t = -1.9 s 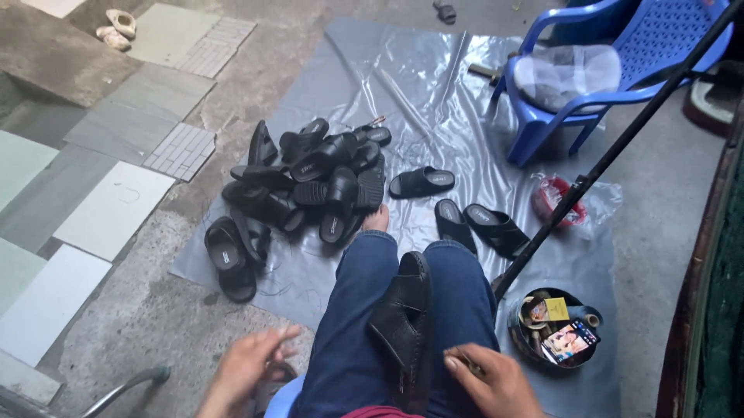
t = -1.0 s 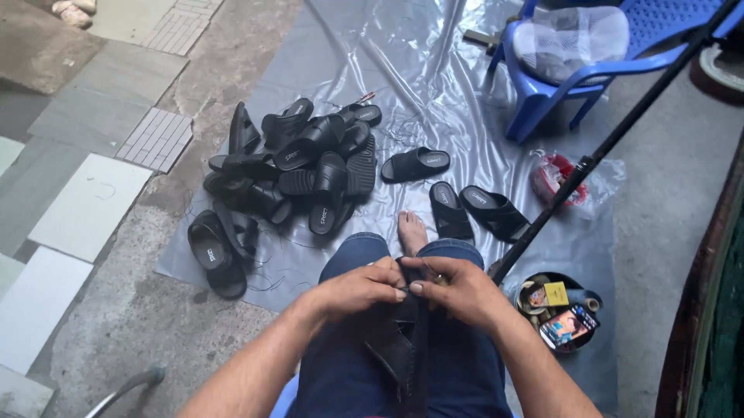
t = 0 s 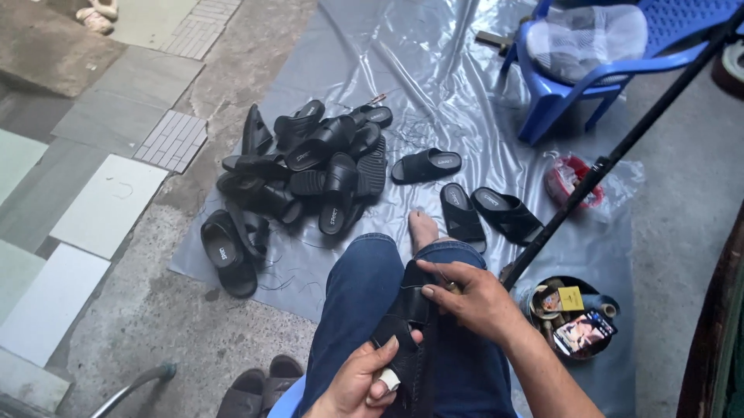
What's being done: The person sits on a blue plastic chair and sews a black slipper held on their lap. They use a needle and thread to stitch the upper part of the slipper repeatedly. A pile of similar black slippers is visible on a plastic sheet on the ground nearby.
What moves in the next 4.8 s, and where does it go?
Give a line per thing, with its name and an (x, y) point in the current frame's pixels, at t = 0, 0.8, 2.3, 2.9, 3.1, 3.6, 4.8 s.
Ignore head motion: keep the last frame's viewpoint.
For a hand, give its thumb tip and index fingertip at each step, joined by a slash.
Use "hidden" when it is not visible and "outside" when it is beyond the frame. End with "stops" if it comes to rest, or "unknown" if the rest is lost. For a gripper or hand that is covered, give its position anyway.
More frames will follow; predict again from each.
black cross-strap slipper: (406, 329) (413, 327) (418, 332) (418, 335) stops
brass-handled sewing awl: (449, 284) (447, 318) (446, 314) (446, 316) (445, 316) (448, 316) hidden
left hand: (397, 338)/(419, 337) (413, 306)/(411, 276) (444, 296)/(434, 298) stops
right hand: (424, 291)/(416, 263) (463, 338)/(441, 313) (459, 337)/(444, 316) (470, 339)/(447, 316) (472, 334)/(446, 316) (473, 332)/(449, 317) (450, 325)/(454, 322)

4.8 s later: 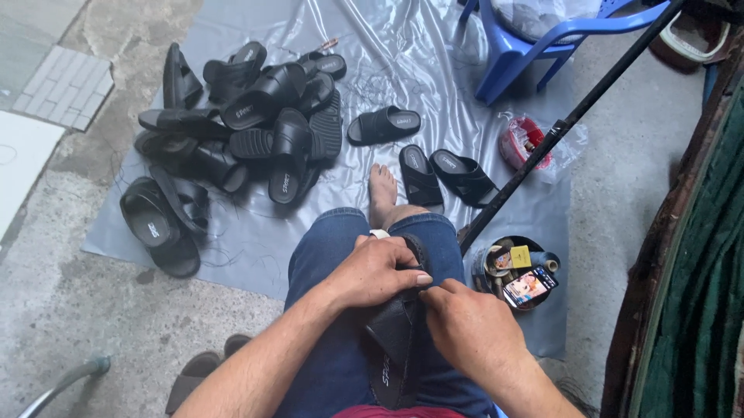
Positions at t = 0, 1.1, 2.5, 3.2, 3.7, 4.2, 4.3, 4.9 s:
black cross-strap slipper: (395, 322) (400, 308) (404, 314) (407, 275) (405, 282) (402, 289) (407, 296) (399, 299)
brass-handled sewing awl: hidden hidden hidden hidden hidden (578, 278) (562, 280) (458, 295)
left hand: (428, 277)/(414, 282) (401, 357)/(399, 356) (405, 306)/(415, 287) (422, 306)/(425, 302) unknown
right hand: (429, 307)/(432, 302) (433, 305)/(424, 298) (482, 311)/(442, 288) (440, 309)/(435, 287) unknown

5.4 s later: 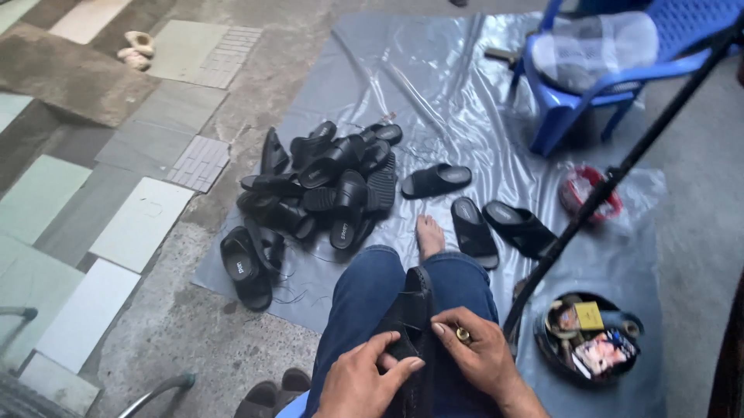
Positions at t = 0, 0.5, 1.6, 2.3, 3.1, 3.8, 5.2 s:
black cross-strap slipper: (409, 334) (411, 349) (406, 323) (407, 326) (413, 336) (414, 340) (474, 289)
brass-handled sewing awl: (462, 334) (463, 338) (428, 321) (431, 323) (435, 325) hidden (528, 307)
left hand: (417, 362)/(398, 338) (398, 356)/(405, 336) (419, 338)/(412, 285) (417, 336)/(416, 278) (430, 347)/(426, 285) (431, 342)/(427, 283) (472, 364)/(464, 367)
right hand: (436, 328)/(432, 324) (437, 334)/(434, 328) (451, 334)/(427, 317) (457, 335)/(428, 317) (453, 338)/(433, 323) (438, 330)/(433, 320) (534, 321)/(530, 304)

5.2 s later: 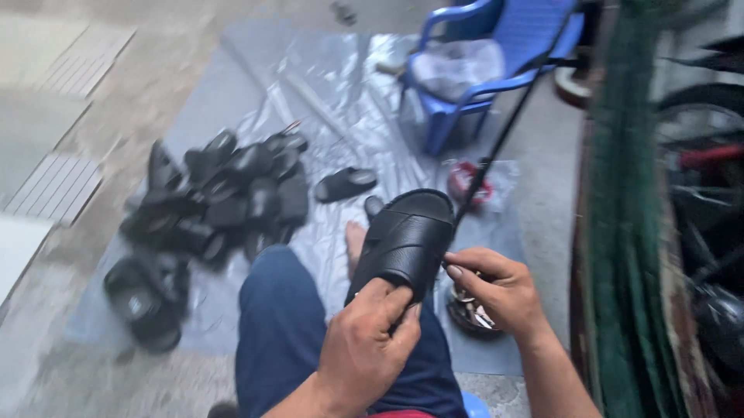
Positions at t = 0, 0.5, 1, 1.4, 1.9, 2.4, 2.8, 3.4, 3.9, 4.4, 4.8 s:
black cross-strap slipper: (405, 255) (459, 258) (434, 280) (412, 315) (409, 317) (387, 326) (446, 309) (449, 308) (354, 330) (350, 326) (348, 326)
brass-handled sewing awl: (446, 264) hidden hidden hidden (451, 306) hidden hidden hidden hidden hidden hidden
left hand: (414, 310)/(408, 316) (505, 322)/(488, 323) (464, 349)/(462, 335) (369, 356)/(361, 334) (388, 364)/(378, 357) (367, 349)/(373, 335) (401, 371)/(395, 297) (405, 377)/(399, 304) (313, 381)/(311, 357) (348, 369)/(324, 341) (325, 369)/(325, 364)
right hand: (452, 273)/(447, 261) (503, 286)/(496, 273) (483, 294)/(478, 283) (459, 313)/(453, 300) (456, 309)/(450, 297) (432, 333)/(420, 317) (505, 295)/(497, 279) (499, 300)/(488, 286) (386, 317)/(380, 308) (379, 303)/(381, 309) (376, 307)/(369, 300)

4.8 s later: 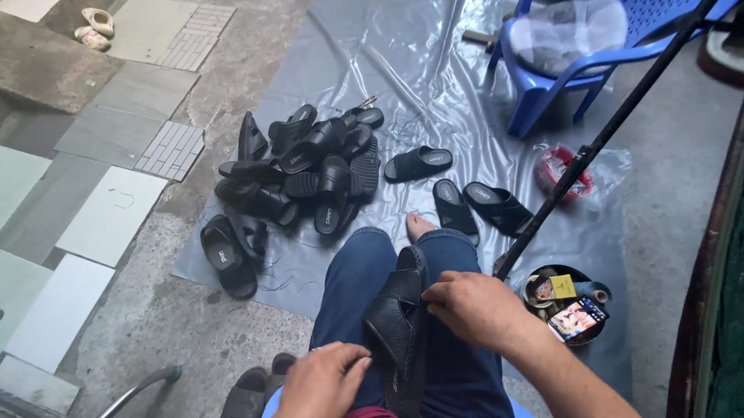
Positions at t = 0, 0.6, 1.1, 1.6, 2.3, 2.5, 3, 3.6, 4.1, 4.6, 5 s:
black cross-strap slipper: (399, 323) (402, 320) (401, 326) (402, 319) (401, 314) (399, 310) (398, 308) (396, 312) stops
brass-handled sewing awl: hidden hidden hidden hidden (451, 305) (436, 309) (440, 309) (444, 309) (448, 303) (449, 302) (456, 304)
left hand: (370, 362)/(372, 357) (390, 323)/(400, 307) (399, 315)/(385, 304) (397, 317)/(397, 311) (407, 302)/(411, 299) (401, 307)/(404, 302) (401, 319)/(404, 314) (371, 333)/(366, 326) (370, 308)/(382, 303) (385, 317)/(397, 307) (343, 332)/(361, 319)
right hand: (430, 310)/(423, 301) (432, 304)/(424, 297) (429, 294)/(421, 296) (427, 301)/(427, 302) (431, 322)/(419, 283) (414, 303)/(414, 305) (481, 289)/(479, 289) (429, 312)/(430, 304) (427, 300)/(428, 299) (423, 302)/(422, 303) (430, 305)/(431, 307)

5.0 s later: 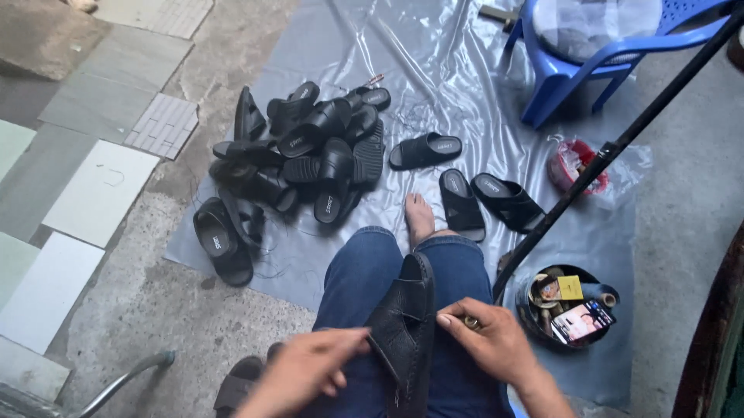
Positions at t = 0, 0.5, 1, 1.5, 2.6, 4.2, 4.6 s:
black cross-strap slipper: (403, 329) (410, 326) (413, 327) (412, 328) (420, 336) (410, 285) (407, 323)
brass-handled sewing awl: (470, 322) (462, 327) (444, 311) (441, 312) (451, 313) hidden hidden
left hand: (346, 351)/(365, 333) (417, 310)/(414, 279) (441, 285)/(422, 293) (443, 282)/(418, 294) (457, 291)/(443, 302) unknown
right hand: (442, 321)/(442, 322) (448, 337)/(447, 324) (474, 332)/(445, 309) (473, 329)/(440, 308) (465, 337)/(454, 313) (441, 313)/(431, 308) (434, 308)/(437, 305)

